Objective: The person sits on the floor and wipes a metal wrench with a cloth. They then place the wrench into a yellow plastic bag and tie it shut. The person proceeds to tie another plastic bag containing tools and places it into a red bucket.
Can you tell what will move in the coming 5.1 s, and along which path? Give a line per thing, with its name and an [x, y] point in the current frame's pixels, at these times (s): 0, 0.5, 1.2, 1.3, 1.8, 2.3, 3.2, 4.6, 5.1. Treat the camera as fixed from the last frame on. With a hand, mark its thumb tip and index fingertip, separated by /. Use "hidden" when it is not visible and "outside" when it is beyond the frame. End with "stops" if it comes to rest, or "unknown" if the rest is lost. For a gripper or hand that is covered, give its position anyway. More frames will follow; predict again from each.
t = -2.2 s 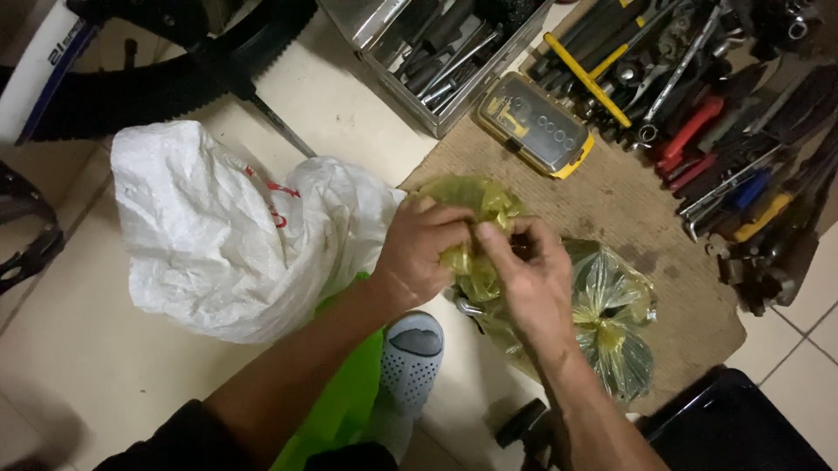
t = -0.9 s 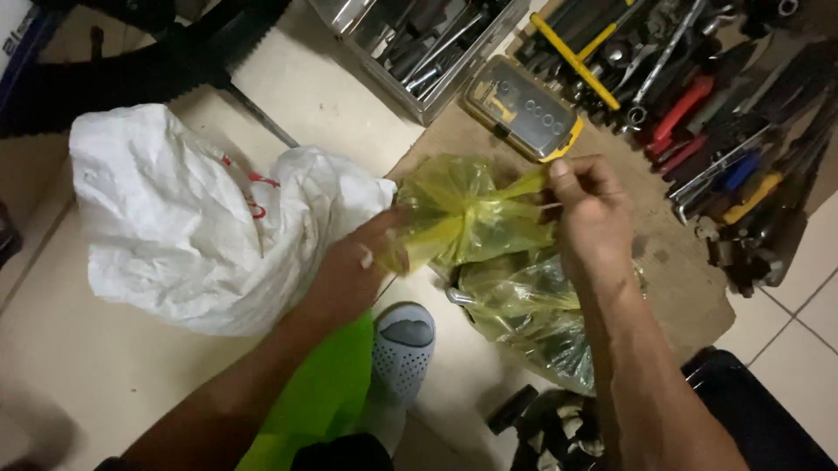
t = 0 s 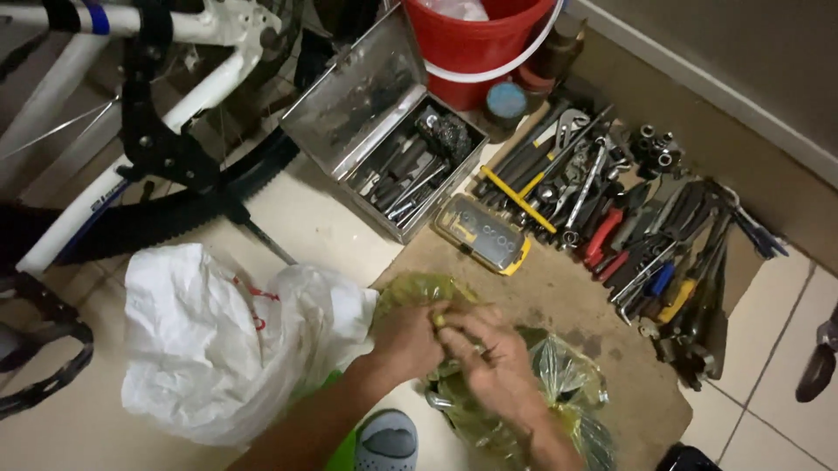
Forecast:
small yellow plastic bag of parts: [426, 307] [438, 310] [450, 310] [454, 312] [449, 309] [452, 312] [454, 311] [444, 314] [454, 316]
left hand: [444, 334]/[448, 331] [455, 295]/[456, 312] [445, 293]/[442, 302] [455, 302]/[448, 298] [434, 332]/[440, 313] [440, 309]/[438, 284] [447, 332]/[442, 292] [438, 347]/[432, 321] [446, 325]/[436, 300]
right hand: [449, 338]/[438, 325] [466, 308]/[470, 318] [467, 355]/[466, 355] [460, 358]/[455, 359] [436, 365]/[444, 352] [429, 357]/[444, 324] [444, 333]/[451, 337] [469, 343]/[474, 359] [548, 319]/[573, 285]

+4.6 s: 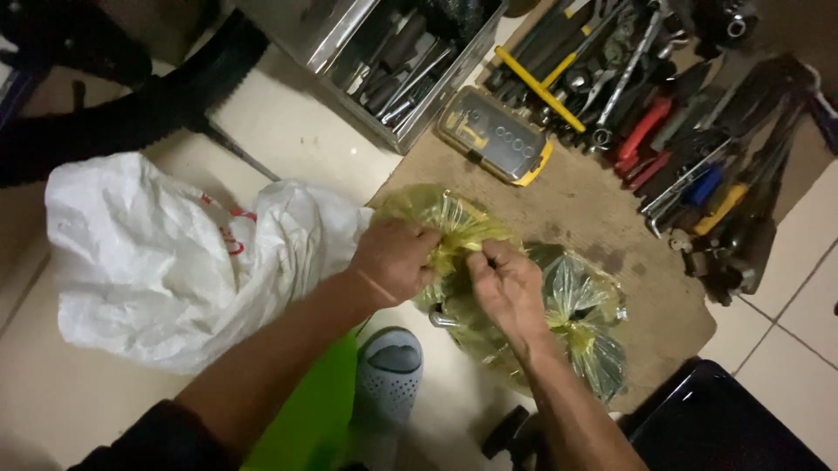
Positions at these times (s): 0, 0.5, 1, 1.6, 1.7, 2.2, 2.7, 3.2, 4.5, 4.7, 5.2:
small yellow plastic bag of parts: [445, 235] [456, 237] [467, 49] outside outside outside outside outside hidden hidden hidden
large yellow plastic bag of tools: [560, 321] [560, 321] [560, 321] [560, 321] [560, 321] [560, 321] [560, 321] [560, 321] [594, 359] [603, 367] [615, 376]
left hand: [439, 270]/[433, 243] [446, 247]/[435, 220] [430, 41]/[406, 37] outside outside outside outside outside [498, 317]/[504, 291] [500, 311]/[505, 294] [541, 333]/[549, 326]
right hand: [473, 266]/[478, 282] [563, 238]/[594, 199] [544, 227]/[587, 192] [607, 188]/[614, 185] [601, 191]/[606, 185] [569, 224]/[584, 201] [560, 235]/[577, 206] [556, 231]/[579, 198] [560, 357]/[586, 346] [582, 355]/[591, 362] [578, 379]/[592, 371]

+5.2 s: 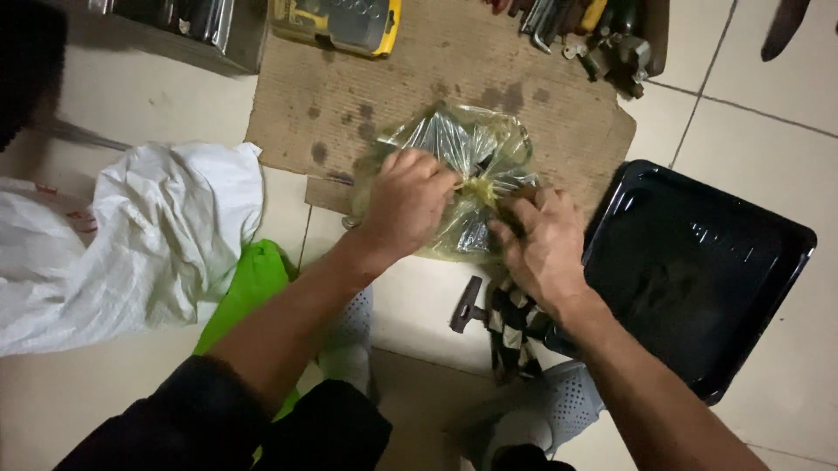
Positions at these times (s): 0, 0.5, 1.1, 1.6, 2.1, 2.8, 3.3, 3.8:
large yellow plastic bag of tools: [458, 181] [460, 183] [459, 191] [450, 193] [452, 192] [446, 195] [436, 199] [438, 201]
left hand: [449, 193]/[455, 183] [459, 187]/[467, 175] [474, 199]/[465, 190] [471, 192]/[468, 185] [472, 188]/[469, 183] [467, 229]/[464, 218] [450, 229]/[449, 224] [462, 226]/[442, 235]
right hand: [492, 220]/[502, 207] [493, 224]/[501, 212] [483, 210]/[487, 201] [489, 204]/[498, 208] [474, 227]/[501, 191] [501, 230]/[528, 162] [508, 234]/[490, 191] [502, 221]/[498, 171]

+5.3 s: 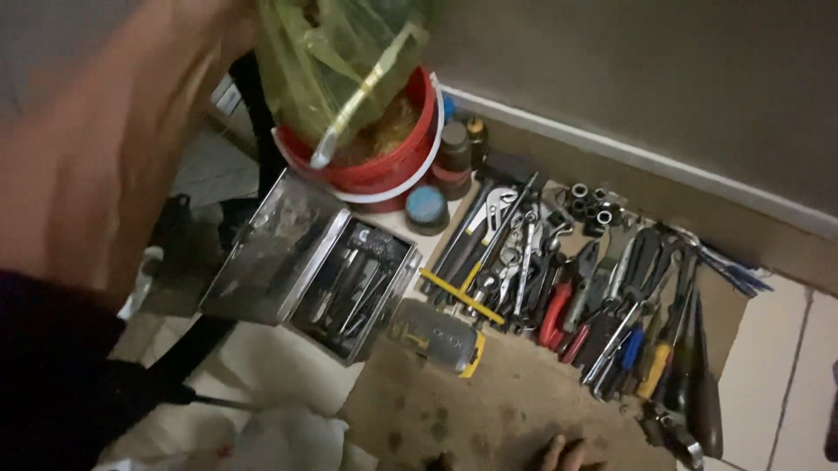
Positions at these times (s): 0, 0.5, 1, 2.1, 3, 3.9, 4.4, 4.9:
large yellow plastic bag of tools: hidden [349, 92] [356, 181] outside outside outside stops

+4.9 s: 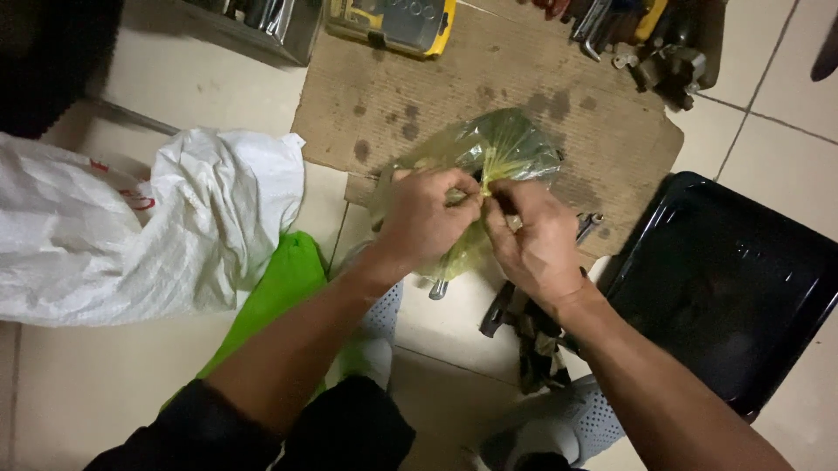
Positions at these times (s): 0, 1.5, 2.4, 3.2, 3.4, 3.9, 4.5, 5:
left hand: [485, 192]/[478, 189] [496, 189]/[490, 189] [502, 198]/[496, 186] [484, 191]/[487, 180] [498, 179]/[494, 175] [499, 191]/[500, 178] [486, 197]/[494, 178] [496, 187]/[490, 182]
right hand: [492, 199]/[491, 188] [488, 198]/[489, 199] [504, 203]/[501, 204] [496, 194]/[495, 189] [501, 195]/[502, 186] [512, 193]/[505, 191] [503, 198]/[494, 190] [503, 192]/[498, 184]

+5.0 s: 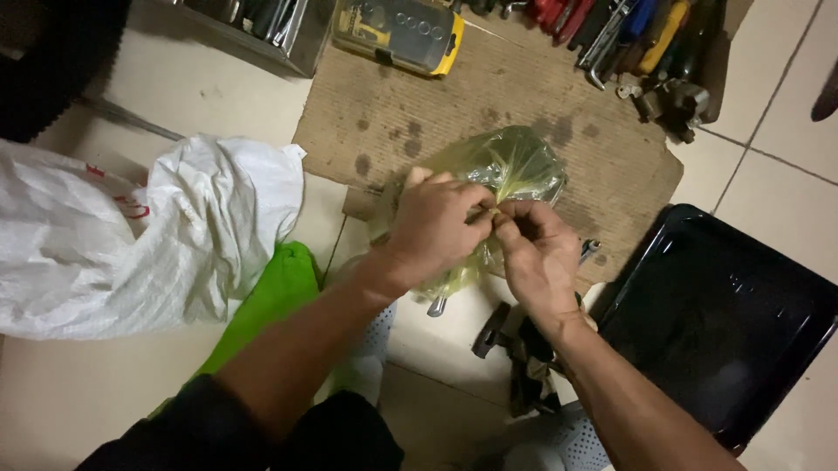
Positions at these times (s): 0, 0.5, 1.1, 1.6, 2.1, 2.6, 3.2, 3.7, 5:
left hand: [496, 211]/[490, 205] [489, 213]/[492, 200] [485, 198]/[479, 202] [482, 205]/[472, 208] [492, 208]/[487, 195] [483, 208]/[479, 205] [481, 201]/[469, 203] [488, 209]/[487, 196] [484, 193]/[479, 193]
right hand: [503, 218]/[498, 209] [505, 213]/[515, 194] [501, 219]/[512, 197] [504, 211]/[510, 198] [497, 211]/[510, 194] [505, 216]/[513, 199] [508, 214]/[516, 192] [496, 216]/[513, 192] [494, 209]/[493, 203]

